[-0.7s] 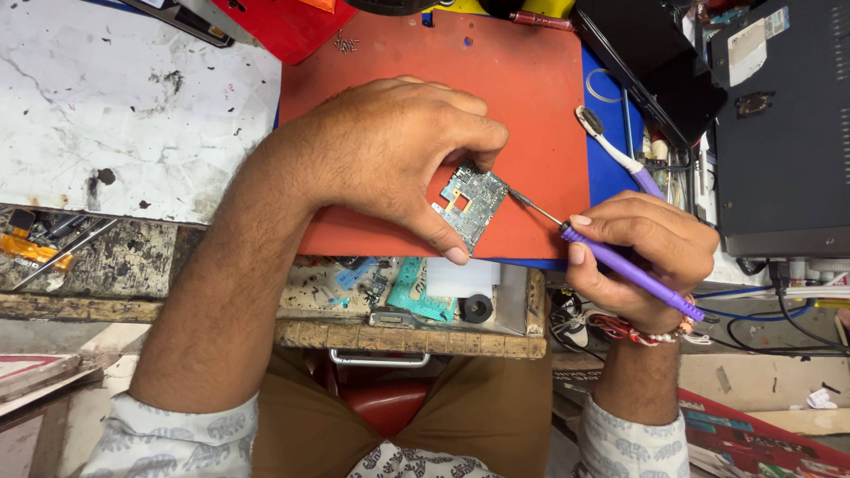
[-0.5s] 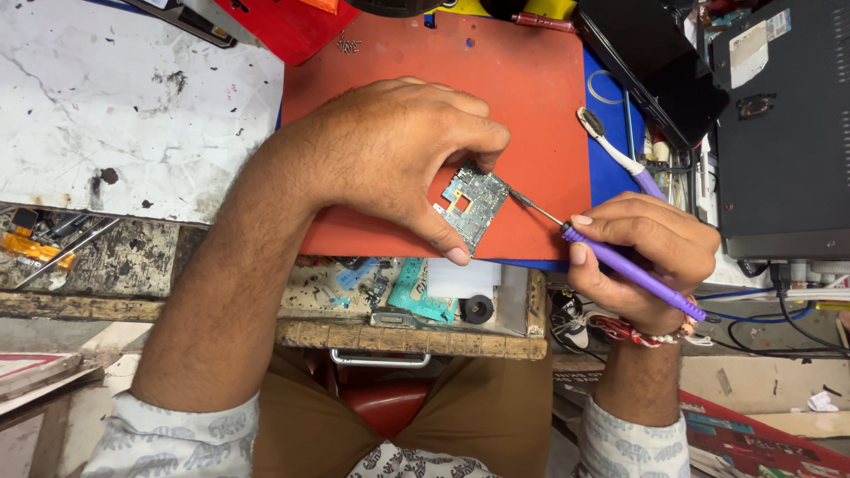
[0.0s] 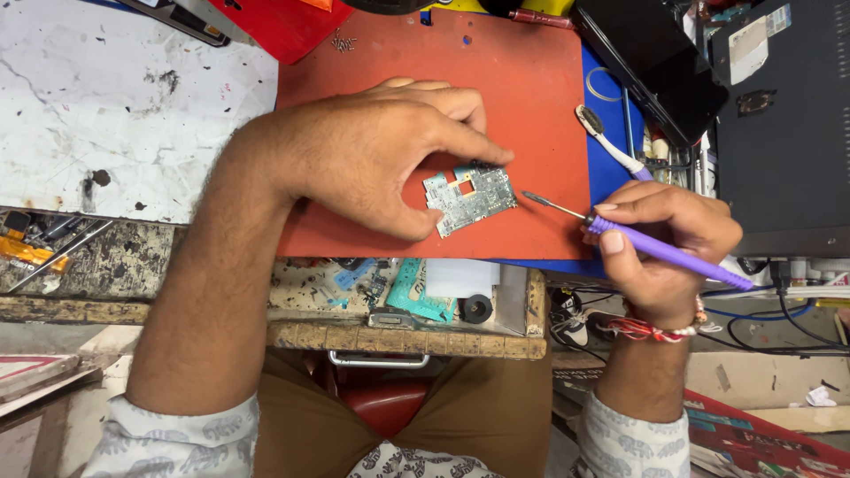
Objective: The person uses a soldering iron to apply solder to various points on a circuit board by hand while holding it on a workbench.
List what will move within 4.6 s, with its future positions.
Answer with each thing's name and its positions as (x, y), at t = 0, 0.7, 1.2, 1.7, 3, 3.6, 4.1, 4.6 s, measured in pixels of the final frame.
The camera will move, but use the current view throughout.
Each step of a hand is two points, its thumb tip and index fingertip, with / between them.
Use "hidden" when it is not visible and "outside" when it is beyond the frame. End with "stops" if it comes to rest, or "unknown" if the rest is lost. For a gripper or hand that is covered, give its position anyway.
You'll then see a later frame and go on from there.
small circuit board: (470, 199) (467, 192) (476, 199) (475, 200) (482, 201) stops
purple soldering iron: (637, 240) (625, 250) (602, 255) (601, 252) (605, 255) stops
left hand: (432, 233)/(500, 157) (419, 193)/(514, 157) (444, 193)/(508, 171) (446, 192)/(506, 172) (451, 193)/(514, 174) (453, 191)/(517, 176) (454, 191)/(518, 178) (456, 197)/(519, 176)
right hand: (606, 220)/(611, 216) (589, 242)/(592, 225) (566, 258)/(567, 233) (565, 256)/(565, 228) (571, 255)/(571, 232) stops

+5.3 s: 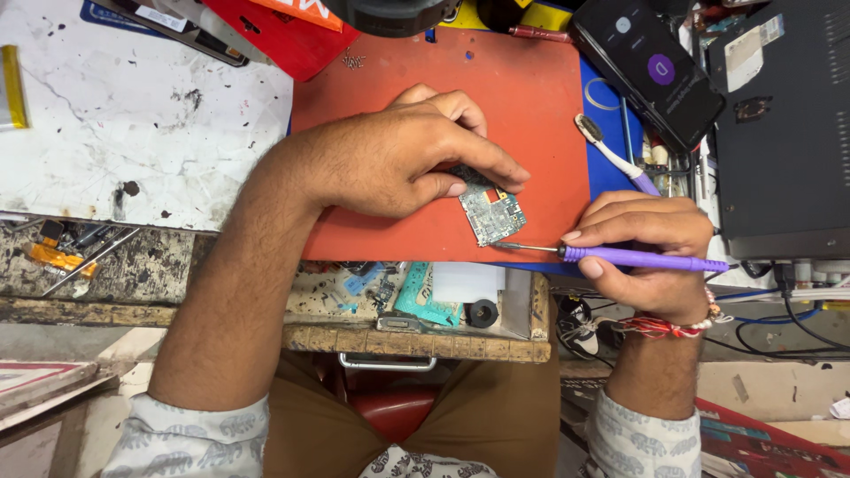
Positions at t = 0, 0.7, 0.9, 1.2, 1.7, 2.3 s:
purple soldering iron: (612, 256) (624, 253) (676, 276) outside outside outside
right hand: (577, 259)/(576, 237) (597, 248)/(596, 232) (671, 269)/(684, 258) outside outside outside

